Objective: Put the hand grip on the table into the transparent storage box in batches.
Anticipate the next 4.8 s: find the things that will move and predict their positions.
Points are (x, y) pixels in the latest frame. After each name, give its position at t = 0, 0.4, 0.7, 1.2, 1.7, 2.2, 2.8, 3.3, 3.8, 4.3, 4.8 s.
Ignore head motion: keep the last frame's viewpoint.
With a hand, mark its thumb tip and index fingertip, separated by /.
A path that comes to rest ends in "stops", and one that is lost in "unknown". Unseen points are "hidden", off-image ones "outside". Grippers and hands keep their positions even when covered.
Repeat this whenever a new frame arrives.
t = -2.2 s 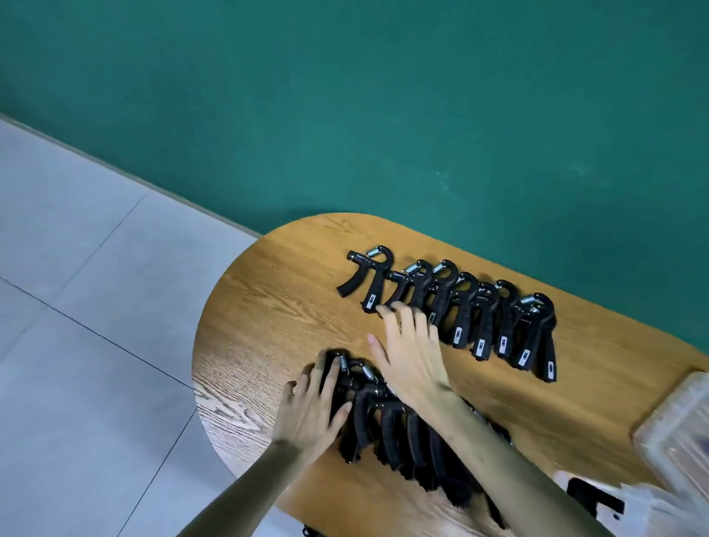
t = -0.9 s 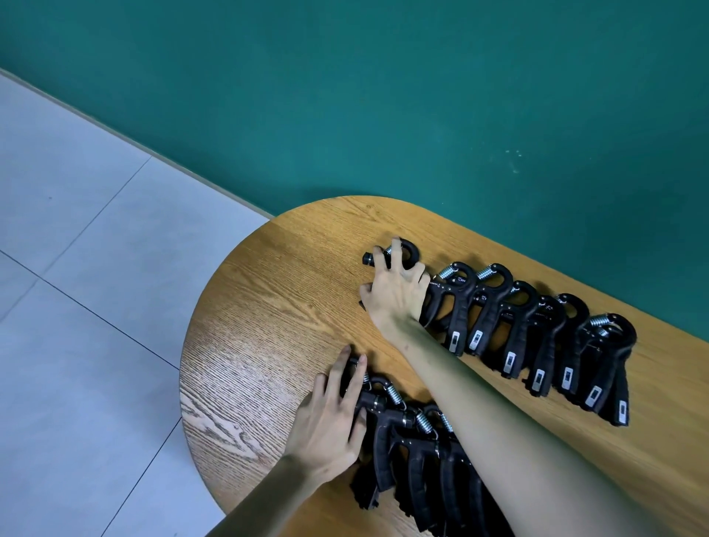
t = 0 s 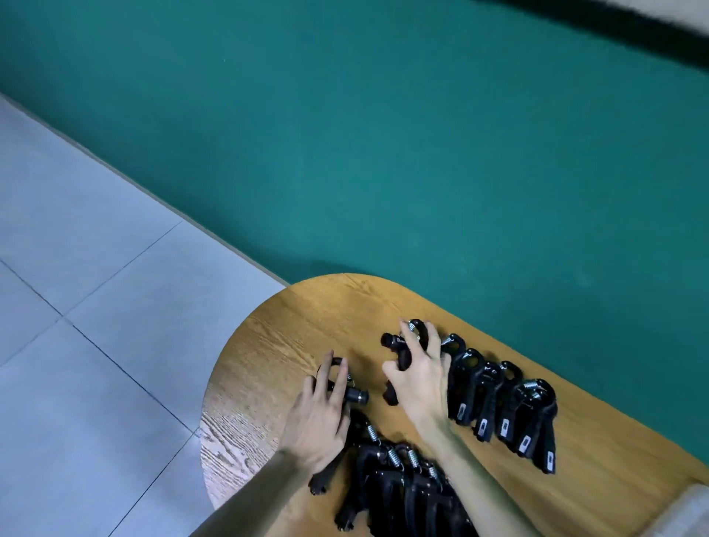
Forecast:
black hand grip: (333, 401) (415, 358) (676, 454) hidden outside outside outside outside outside stops
black hand grip: (411, 355) (582, 386) outside hidden outside outside outside outside outside stops
left hand: (347, 404)/(341, 354) (429, 361)/(425, 286) (676, 432)/(685, 295) outside outside outside outside outside outside outside outside
right hand: (393, 363)/(401, 321) (525, 385)/(557, 320) outside outside outside outside outside outside outside outside outside

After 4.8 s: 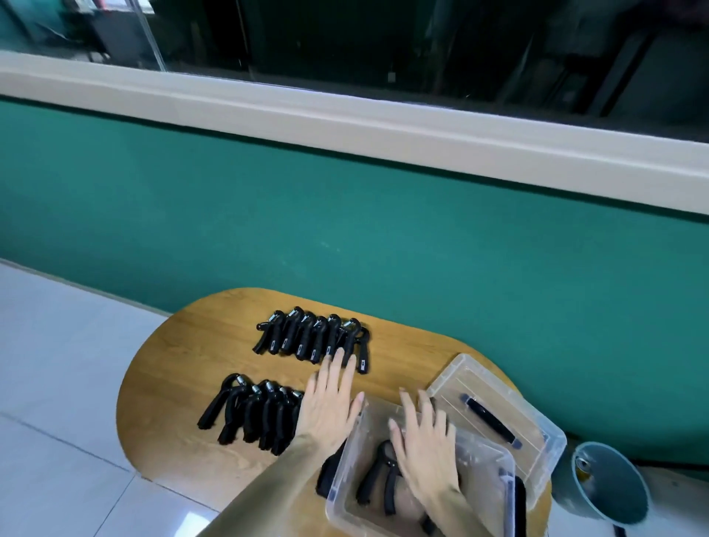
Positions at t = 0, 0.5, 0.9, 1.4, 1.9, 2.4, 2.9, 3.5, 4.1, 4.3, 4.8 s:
black hand grip: (225, 400) (225, 400) (225, 400) (225, 400) (225, 400) (224, 394) (221, 395) (220, 361) (236, 319) (254, 324) (342, 363)
black hand grip: (270, 331) (270, 331) (270, 331) (270, 331) (270, 331) (271, 327) (268, 333) (276, 332) (310, 330) (337, 345) (423, 388)
left hand: (357, 392)/(344, 365) (261, 367)/(256, 342) (234, 372)/(225, 343) (234, 384)/(229, 368) (238, 392)/(233, 367) (237, 391)/(235, 363) (235, 390)/(232, 363) (230, 362)/(227, 334) (251, 323)/(250, 290) (272, 328)/(272, 292) (361, 365)/(366, 324)
right hand: (396, 421)/(407, 398) (288, 375)/(309, 350) (260, 365)/(279, 345) (255, 352)/(269, 335) (250, 335)/(262, 317) (251, 340)/(262, 314) (263, 345)/(257, 321) (270, 348)/(264, 321) (296, 360)/(298, 323) (317, 372)/(322, 331) (401, 404)/(412, 360)

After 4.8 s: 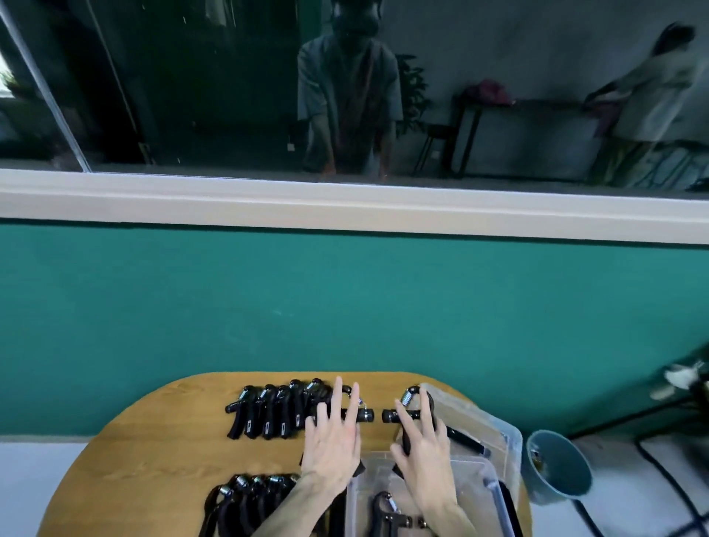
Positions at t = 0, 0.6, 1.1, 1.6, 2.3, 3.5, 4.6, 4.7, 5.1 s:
black hand grip: (340, 424) (412, 472) (405, 515) (391, 524) (393, 520) (369, 513) hidden hidden hidden
black hand grip: (414, 425) (483, 476) (465, 516) (447, 520) (446, 522) (411, 511) hidden hidden hidden
left hand: (355, 421)/(351, 380) (420, 472)/(412, 429) (412, 519)/(405, 474) (395, 532)/(390, 490) (401, 523)/(393, 487) (274, 490)/(258, 459) (223, 509)/(204, 482) (224, 506)/(204, 480) (217, 509)/(200, 476)
right hand: (398, 448)/(397, 403) (467, 492)/(462, 447) (453, 535)/(447, 491) outside/(430, 499) outside/(430, 504) (298, 478)/(305, 442) (218, 444)/(226, 425) (212, 437)/(221, 418) (212, 426)/(221, 402)

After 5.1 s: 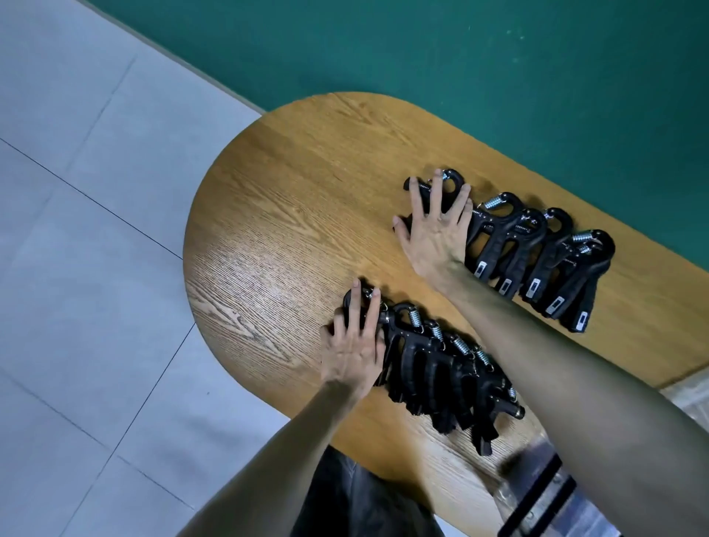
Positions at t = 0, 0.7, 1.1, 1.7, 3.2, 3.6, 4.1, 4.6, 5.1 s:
black hand grip: (359, 322) (354, 320) (344, 323) (340, 344) outside outside (588, 500) (593, 505) (590, 506)
black hand grip: (436, 202) (408, 212) (401, 229) (430, 278) outside outside outside outside outside
left hand: (377, 332)/(368, 287) (373, 334)/(364, 284) (358, 337)/(354, 286) (353, 362)/(355, 313) outside outside/(693, 535) (606, 522)/(640, 484) (621, 525)/(642, 485) outside
right hand: (398, 214)/(421, 178) (396, 237)/(387, 190) (400, 255)/(381, 200) (416, 307)/(411, 256) outside outside outside/(691, 532) outside/(681, 523) outside

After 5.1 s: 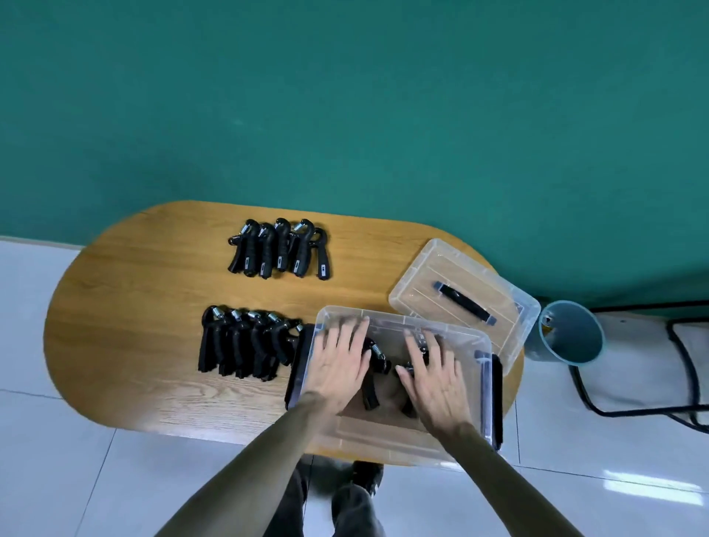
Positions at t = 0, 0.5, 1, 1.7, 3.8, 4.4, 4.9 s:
black hand grip: (212, 335) (212, 335) (212, 335) (212, 335) (207, 330) (184, 320) (168, 311)
black hand grip: (245, 245) (245, 245) (245, 245) (245, 245) (245, 246) (238, 272) (242, 290)
left hand: (366, 349)/(358, 318) (276, 324)/(267, 290) (210, 338)/(207, 317) (210, 330)/(198, 308) (206, 336)/(194, 298) (183, 326)/(171, 289) (177, 317)/(157, 276)
right hand: (402, 366)/(413, 335) (304, 320)/(323, 290) (243, 320)/(261, 299) (228, 287)/(241, 270) (244, 260)/(227, 238) (242, 290)/(219, 259) (235, 309)/(220, 271)

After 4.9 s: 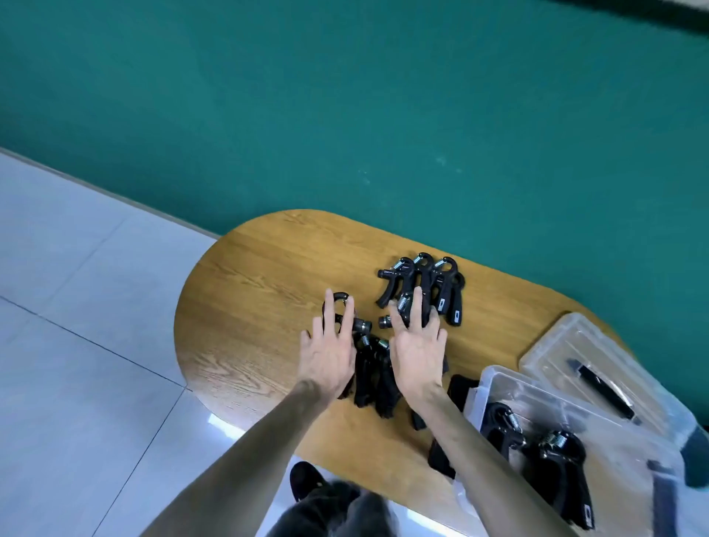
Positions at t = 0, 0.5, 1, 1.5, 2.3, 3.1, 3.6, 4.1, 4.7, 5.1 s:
black hand grip: (338, 330) (439, 374) (540, 453) (516, 442) (505, 443) (505, 443) (505, 443) hidden hidden hidden
black hand grip: (413, 328) (528, 393) (625, 491) (592, 475) (572, 473) (572, 473) (572, 473) hidden hidden hidden
left hand: (349, 339)/(346, 294) (454, 388)/(456, 336) (555, 470)/(566, 417) (527, 460)/(536, 412) (538, 456)/(526, 411) (460, 394)/(441, 361) (372, 371)/(361, 336) (369, 370)/(357, 337) (369, 362)/(357, 326) (371, 361)/(358, 327)
right hand: (403, 346)/(398, 303) (514, 417)/(509, 362) (601, 500)/(610, 455) (582, 476)/(583, 440) (572, 467)/(585, 438) (507, 397)/(518, 371) (405, 354)/(417, 332) (396, 321)/(405, 304) (379, 291)/(390, 265) (387, 296)/(389, 266)

